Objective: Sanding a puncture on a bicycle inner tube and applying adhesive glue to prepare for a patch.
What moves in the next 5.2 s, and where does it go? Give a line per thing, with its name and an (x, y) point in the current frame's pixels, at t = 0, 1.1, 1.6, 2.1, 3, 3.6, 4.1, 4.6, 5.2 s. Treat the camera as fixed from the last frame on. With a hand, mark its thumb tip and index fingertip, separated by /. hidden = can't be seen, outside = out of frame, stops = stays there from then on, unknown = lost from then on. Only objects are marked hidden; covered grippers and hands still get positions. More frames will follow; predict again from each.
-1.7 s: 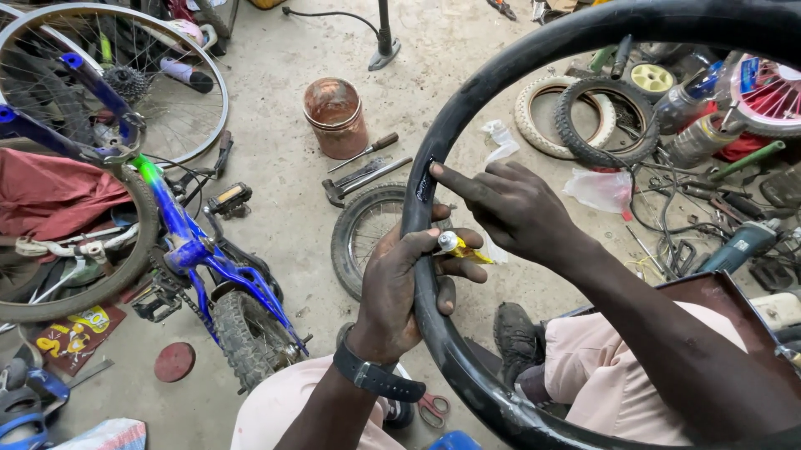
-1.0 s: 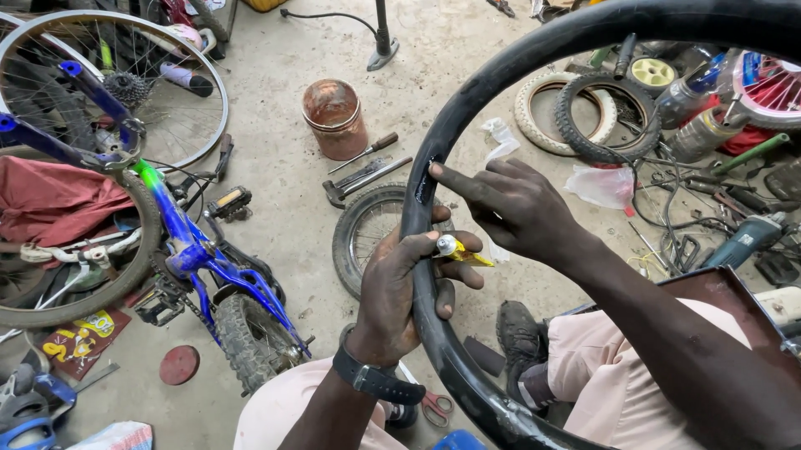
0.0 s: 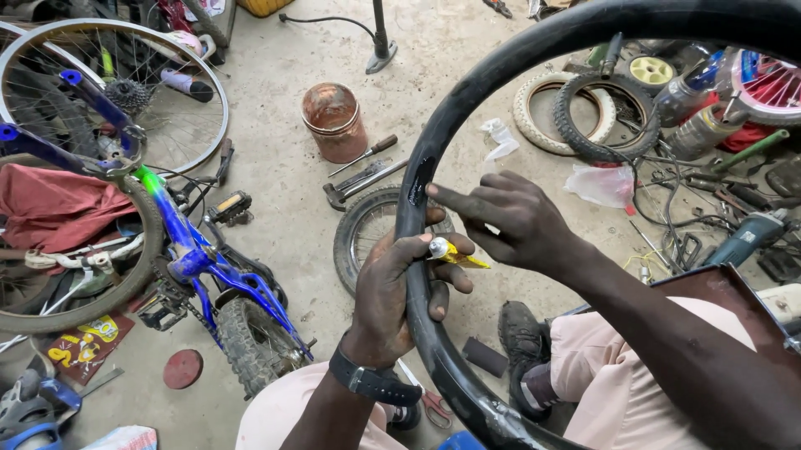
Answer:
right hand: (463, 216)/(434, 191) (455, 212)/(418, 191) (454, 218)/(419, 198) (460, 215)/(427, 201) (462, 199)/(426, 174) (462, 207)/(451, 205) (472, 201)/(438, 180) (464, 211)/(428, 191) (462, 222)/(422, 212)

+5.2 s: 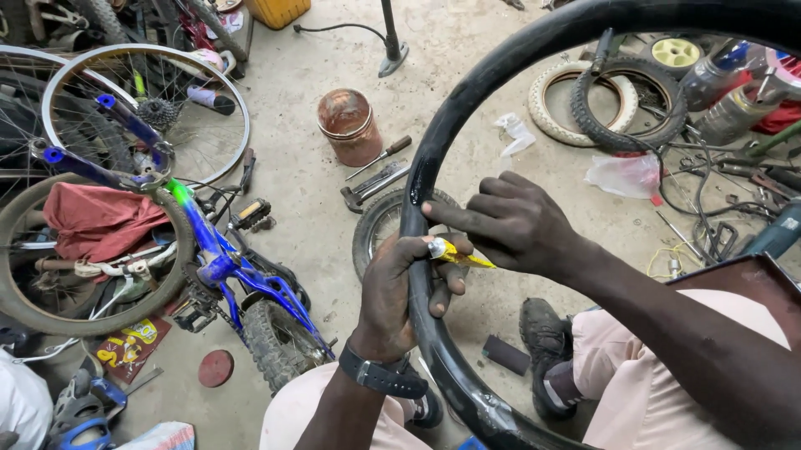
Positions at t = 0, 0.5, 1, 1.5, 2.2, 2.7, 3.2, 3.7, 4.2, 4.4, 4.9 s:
black bicycle inner tube: (446, 125) (452, 133) (454, 136) (451, 126) (459, 135) (453, 132) (455, 126) (463, 126) (474, 122) (473, 121) (473, 136)
yellow glue tube: (458, 254) (462, 258) (464, 258) (462, 256) (465, 258) (463, 258) (461, 260) (464, 266) (467, 270) stops
left hand: (425, 237)/(435, 226) (433, 244)/(444, 219) (434, 244)/(444, 223) (428, 244)/(441, 220) (435, 245)/(446, 221) (433, 245)/(442, 220) (431, 245)/(440, 232) (430, 249)/(447, 231) (433, 250)/(453, 222) (436, 254)/(456, 224) (440, 256)/(461, 228)
right hand: (466, 218)/(427, 210) (469, 188)/(431, 166) (480, 202)/(444, 188) (474, 205)/(436, 194) (477, 187)/(444, 167) (463, 199)/(458, 197) (475, 214)/(439, 208) (486, 208)/(451, 202) (494, 203)/(459, 169) (489, 202)/(457, 163) (482, 192)/(449, 161)

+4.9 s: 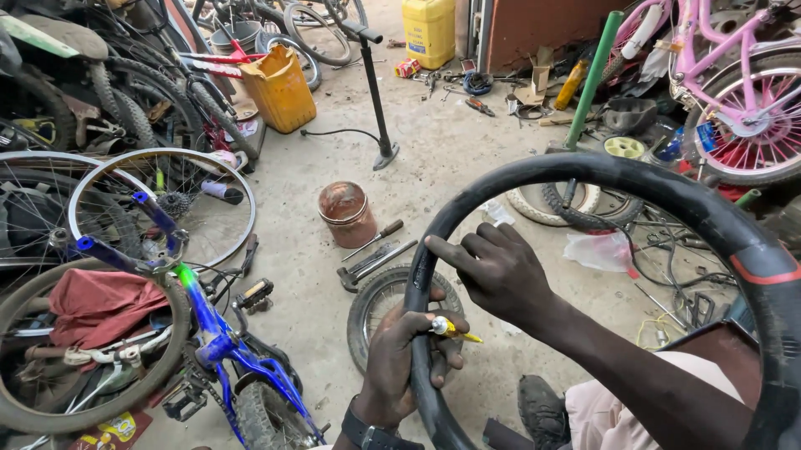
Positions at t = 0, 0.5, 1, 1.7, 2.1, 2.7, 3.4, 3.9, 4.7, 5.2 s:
black bicycle inner tube: (448, 219) (405, 210) (382, 196) (415, 206) (418, 212) (428, 221) (413, 213) (369, 211) (363, 218) (371, 223)
yellow glue tube: (454, 330) (429, 312) (412, 301) (431, 315) (432, 318) (441, 320) (426, 314) (396, 314) (424, 247) (412, 257)
left hand: (426, 315)/(443, 291) (400, 305)/(407, 280) (380, 299)/(389, 274) (397, 305)/(416, 291) (402, 309)/(412, 283) (410, 309)/(420, 286) (395, 305)/(406, 280) (365, 311)/(375, 283) (368, 310)/(373, 288) (375, 313)/(380, 292)
right hand: (459, 261)/(430, 238) (472, 255)/(458, 243) (448, 296)/(432, 286) (426, 283)/(387, 278) (445, 262)/(408, 236) (421, 287)/(399, 256) (439, 284)/(415, 248) (423, 326)/(402, 308) (438, 253)/(432, 244) (418, 256)/(416, 250)

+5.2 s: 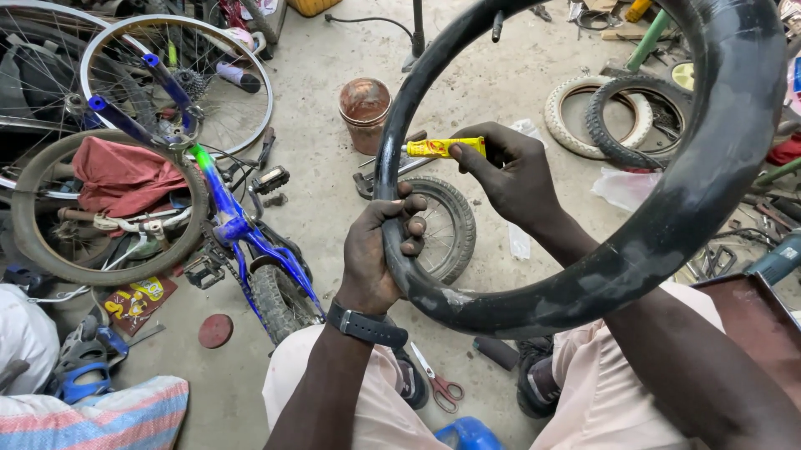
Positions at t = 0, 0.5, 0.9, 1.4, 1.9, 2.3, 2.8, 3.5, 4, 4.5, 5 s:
black bicycle inner tube: (403, 106) (412, 107) (414, 102) (415, 102) (415, 102) (415, 100) (411, 99) (410, 103) (412, 102) (404, 98) (394, 92)
yellow glue tube: (446, 148) (451, 144) (451, 141) (449, 144) (449, 144) (449, 146) (443, 152) (442, 155) (444, 155) (461, 135) (420, 204)
right hand: (452, 147)/(451, 139) (455, 140)/(456, 132) (458, 138)/(457, 133) (457, 141)/(455, 134) (458, 141)/(457, 136) (455, 143)/(455, 131) (445, 163)/(450, 132) (444, 174)/(446, 141) (441, 163)/(452, 139) (480, 152)/(469, 126) (434, 215)/(429, 183)

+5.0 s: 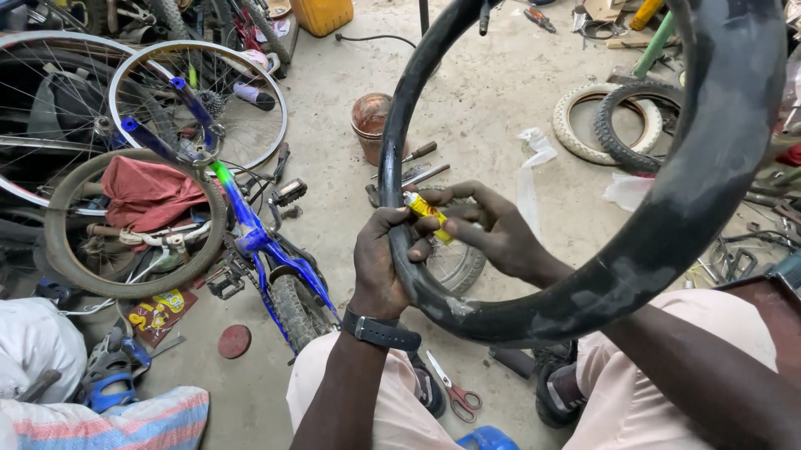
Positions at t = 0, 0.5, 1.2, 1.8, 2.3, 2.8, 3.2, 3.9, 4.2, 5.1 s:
black bicycle inner tube: (402, 108) (418, 113) (431, 98) (435, 108) (436, 114) (445, 115) (433, 123) (418, 142) (418, 149) (418, 153)
yellow glue tube: (428, 214) (442, 226) (444, 228) (449, 233) (445, 233) (448, 231) (443, 225) (433, 217) stops
left hand: (402, 213)/(409, 189) (411, 217)/(423, 190) (410, 219)/(422, 187) (415, 222)/(434, 207) (413, 210)/(440, 204) (422, 221)/(433, 202) (421, 218)/(425, 201) stops
right hand: (441, 224)/(436, 193) (448, 185)/(417, 149) (451, 207)/(419, 185) (442, 221)/(418, 184) (453, 210)/(418, 186) (460, 193)/(424, 174) (489, 169)/(461, 147) (475, 178)/(472, 172) (446, 195)/(442, 186) (433, 216)/(433, 207)

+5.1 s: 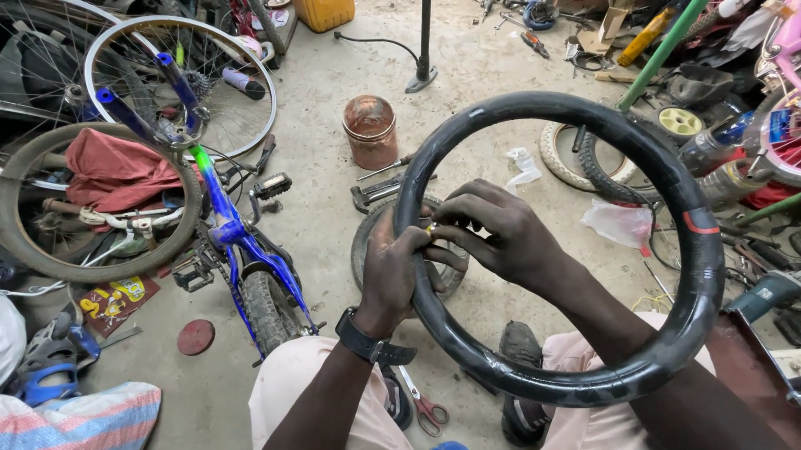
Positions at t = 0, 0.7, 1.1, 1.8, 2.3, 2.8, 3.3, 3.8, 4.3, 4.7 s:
black bicycle inner tube: (424, 161) (431, 155) (431, 162) (420, 170) (418, 167) (411, 151) (386, 133) (358, 149) (395, 165) (391, 165)
yellow glue tube: (432, 231) (436, 237) (438, 239) (434, 234) (432, 234) (444, 216) (524, 186) (610, 202) (629, 196) hidden
left hand: (422, 231)/(426, 211) (425, 236)/(431, 211) (427, 237)/(431, 214) (423, 230)/(427, 212) (420, 234)/(424, 208) (411, 235)/(416, 202) (393, 227)/(394, 186) (370, 237)/(367, 208) (392, 243)/(394, 223) (391, 226)/(390, 211)
right hand: (437, 227)/(438, 218) (441, 244)/(439, 234) (445, 245)/(453, 236) (443, 238)/(444, 225) (444, 234)/(443, 221) (473, 204)/(469, 194) (551, 153)/(538, 154) (703, 95)/(669, 104) (756, 113)/(697, 105) (614, 159)/(613, 153)

